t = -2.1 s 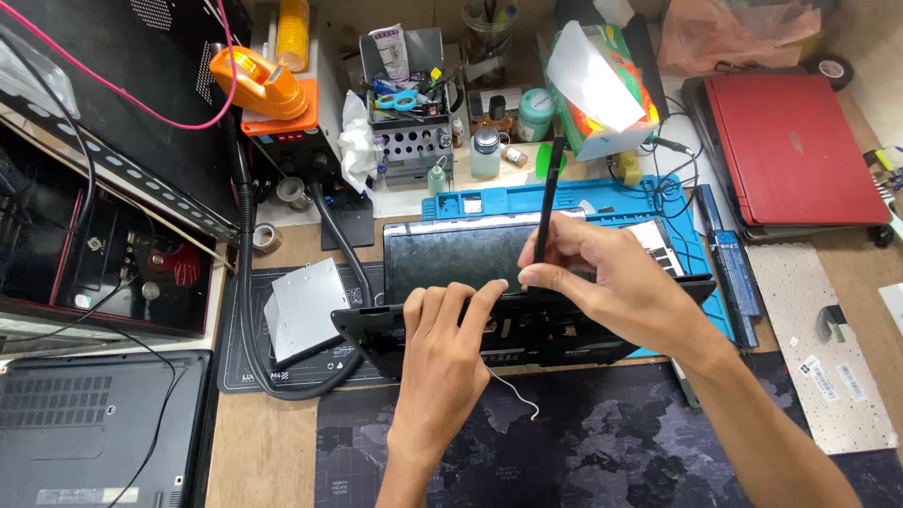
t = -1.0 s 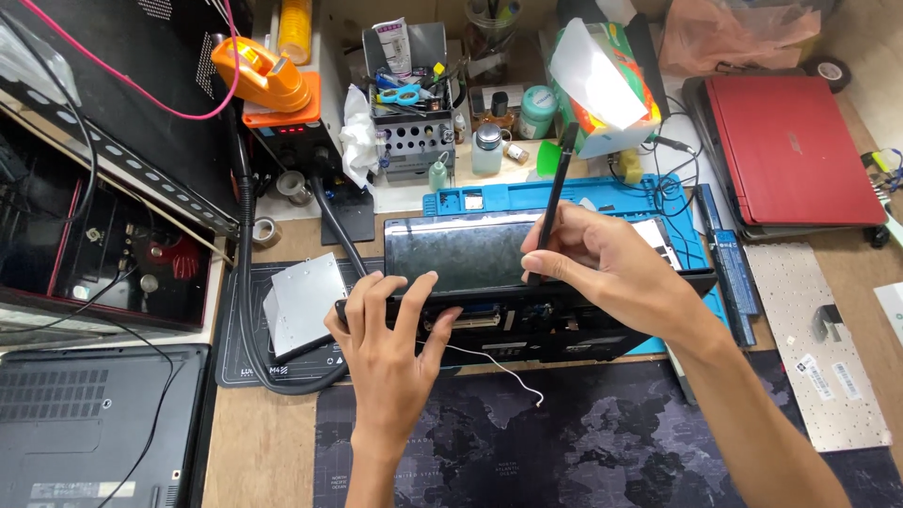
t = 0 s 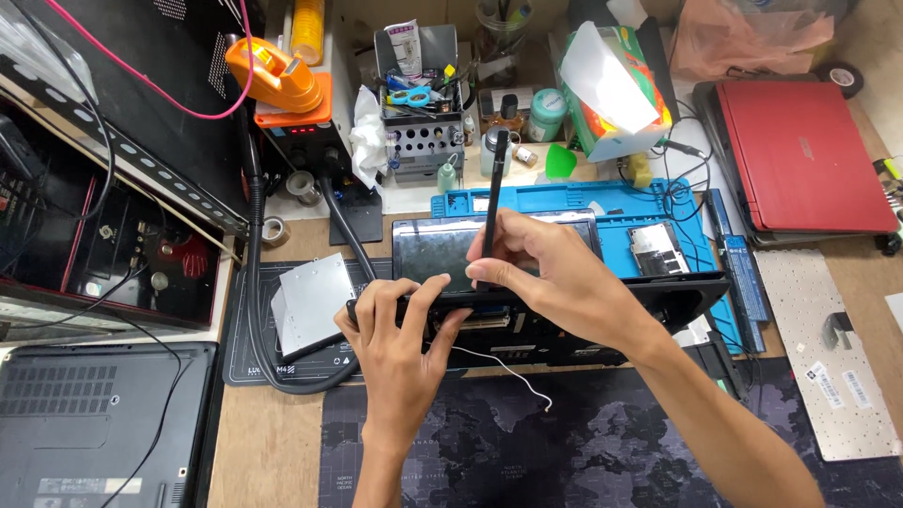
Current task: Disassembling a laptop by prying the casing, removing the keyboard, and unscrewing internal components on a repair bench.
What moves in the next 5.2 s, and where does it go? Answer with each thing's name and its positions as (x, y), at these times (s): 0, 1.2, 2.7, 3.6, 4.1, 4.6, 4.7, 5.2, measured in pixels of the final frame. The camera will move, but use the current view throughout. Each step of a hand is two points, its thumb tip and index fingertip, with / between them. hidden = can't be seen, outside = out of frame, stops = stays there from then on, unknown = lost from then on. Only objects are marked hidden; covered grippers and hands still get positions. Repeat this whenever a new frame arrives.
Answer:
black plastic pry stick: (492, 209) (470, 211) (395, 217) (371, 251) (354, 223) (355, 237) (358, 240) (310, 253)
left hand: (463, 310)/(442, 282) (446, 314)/(405, 278) (441, 318)/(345, 285) (391, 330)/(351, 290) (390, 328)/(345, 288) (382, 331)/(346, 314) (382, 336)/(350, 319) (387, 333)/(353, 320)
right hand: (468, 267)/(471, 267) (449, 267)/(455, 269) (371, 279)/(375, 269) (344, 293)/(349, 288) (332, 284)/(342, 282) (342, 292)/(352, 288) (341, 296)/(350, 292) (317, 291)/(331, 293)

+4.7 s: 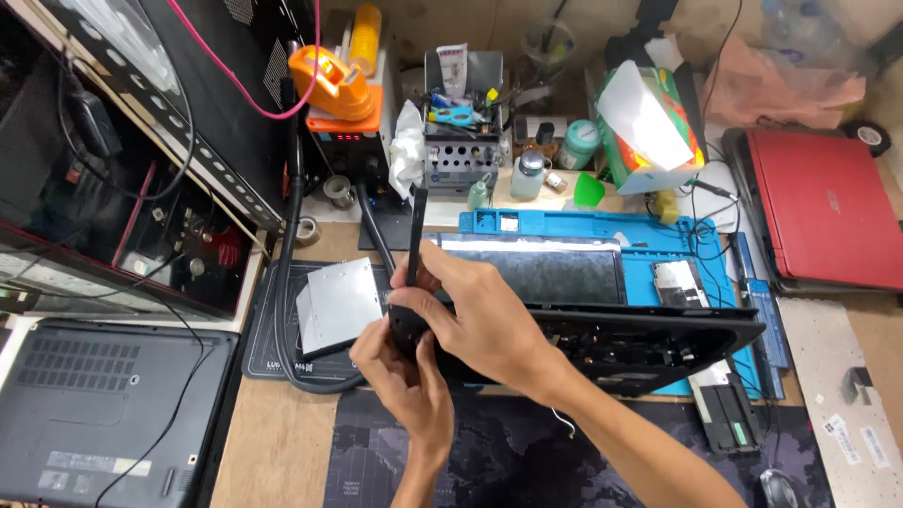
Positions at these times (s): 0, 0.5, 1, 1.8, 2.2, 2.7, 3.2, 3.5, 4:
black laptop with keyboard removed: (562, 310) (562, 313) (557, 313) (578, 318) (589, 310) (586, 313) (573, 312) (582, 309) (580, 315)
black plastic pry stick: (416, 243) (368, 251) (339, 284) outside (822, 332) (703, 378) (702, 381) (696, 381) hidden
left hand: (419, 340)/(390, 320) (422, 337)/(392, 321) (411, 342)/(393, 331) (648, 347)/(658, 313) (655, 335)/(666, 305) (648, 335)/(660, 309) (638, 341)/(649, 305) (579, 331)/(584, 302) (587, 360)/(599, 307)
right hand: (395, 294)/(402, 291) (371, 288)/(383, 291) (369, 311)/(374, 306) (843, 328)/(851, 330) (755, 330)/(757, 330) (672, 375)/(673, 373) (666, 379)/(663, 375) (667, 378)/(665, 375) (612, 399)/(606, 380)

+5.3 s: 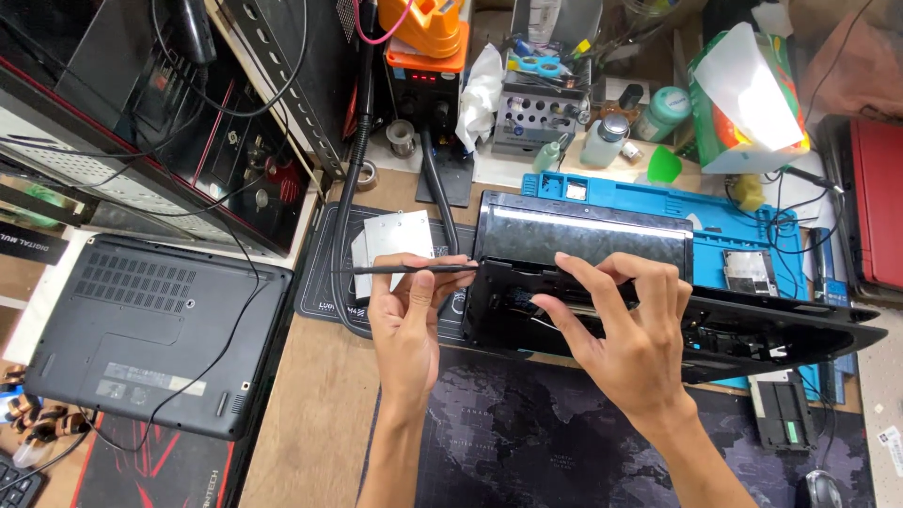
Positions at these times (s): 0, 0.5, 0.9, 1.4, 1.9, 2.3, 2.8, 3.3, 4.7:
black laptop with keyboard removed: (635, 294) (648, 293) (654, 293) (653, 291) (658, 290) stops
black plastic pry stick: (405, 268) (406, 274) (408, 277) (411, 298) (407, 284) (404, 284) (399, 283) (414, 293) (414, 297)
left hand: (423, 268)/(424, 265) (433, 271)/(435, 270) (428, 276)/(429, 273) (447, 286)/(452, 282) (418, 285)/(413, 279) (414, 286)/(411, 280) (428, 277)/(423, 275) (445, 284)/(447, 284) (443, 294)/(440, 294)

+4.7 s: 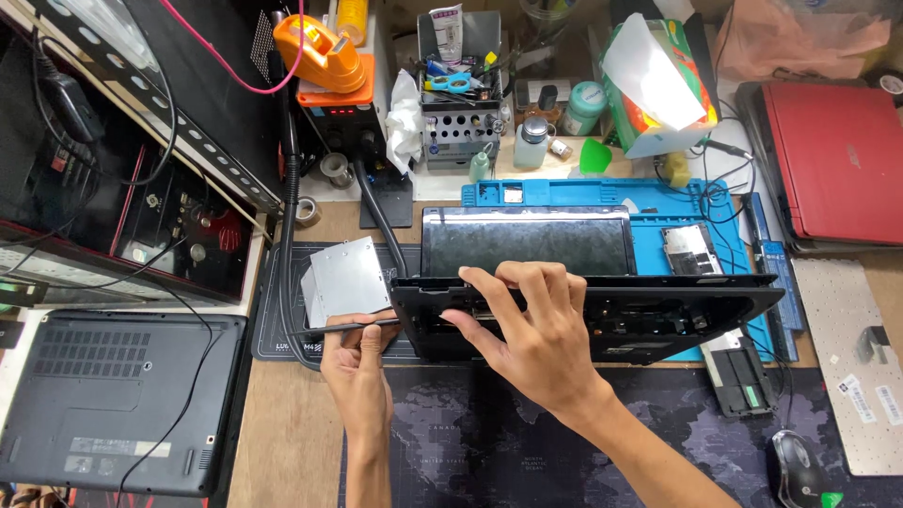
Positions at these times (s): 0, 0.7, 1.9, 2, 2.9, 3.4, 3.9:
black plastic pry stick: (346, 327) (350, 327) (353, 329) (356, 331) (356, 319) (356, 297) (359, 331)

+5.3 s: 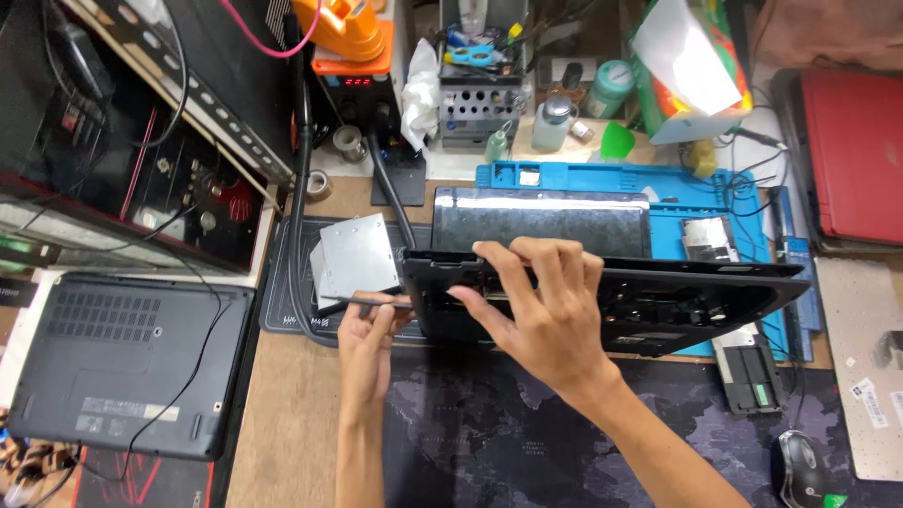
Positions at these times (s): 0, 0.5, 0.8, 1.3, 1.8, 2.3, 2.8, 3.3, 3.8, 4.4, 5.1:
black laptop with keyboard removed: (576, 271) (588, 268) (582, 262) (576, 254) (576, 252) (579, 250) (580, 251) (578, 252) (580, 259) stops
black plastic pry stick: (367, 301) (363, 223) (445, 148) (440, 144) hidden hidden hidden hidden hidden hidden hidden
left hand: (389, 305)/(390, 302) (375, 231)/(378, 224) (411, 176)/(424, 162) (432, 135)/(439, 118) (459, 92)/(467, 81) (446, 69)/(450, 74) (441, 75)/(452, 70) (465, 96)/(468, 92) (472, 131)/(468, 112) (469, 143)/(457, 143) (457, 109)/(455, 108)

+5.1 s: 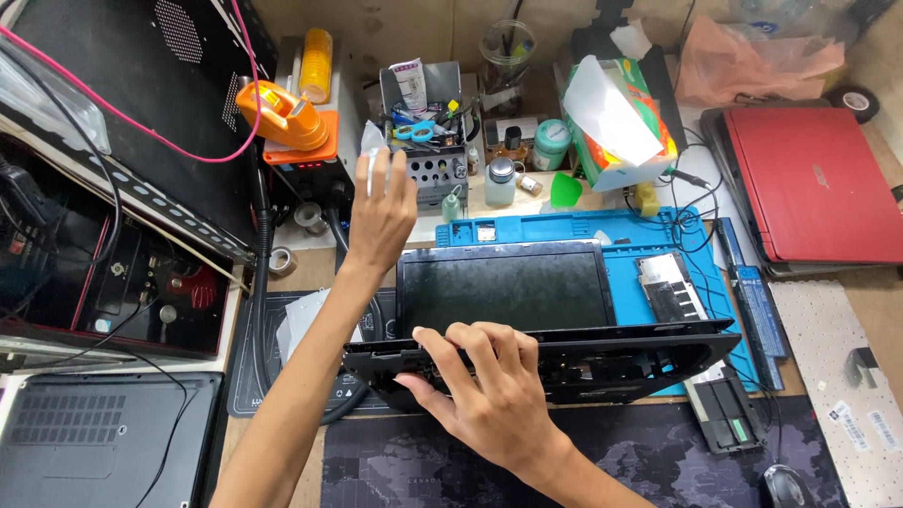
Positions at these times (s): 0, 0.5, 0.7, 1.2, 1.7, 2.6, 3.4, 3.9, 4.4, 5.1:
black laptop with keyboard removed: (522, 330) (522, 328) (526, 330) (523, 334) (513, 366) (519, 402) (522, 412) (515, 344) (518, 307) (519, 294)
left hand: (404, 185)/(403, 183) (429, 191)/(413, 190) (416, 199)/(418, 194) (364, 338)/(391, 340) (363, 399)/(394, 403) outside/(354, 499) outside (400, 479)/(390, 461) (422, 435)/(403, 403) (420, 435)/(400, 401)
right hand: (401, 374)/(423, 335) (401, 374)/(423, 335) (401, 373)/(424, 334) (404, 376)/(421, 328) (496, 505)/(470, 410) (513, 252)/(526, 236) (521, 274)/(550, 274) (543, 238)/(580, 226) (532, 212)/(567, 203) (525, 178)/(562, 167)

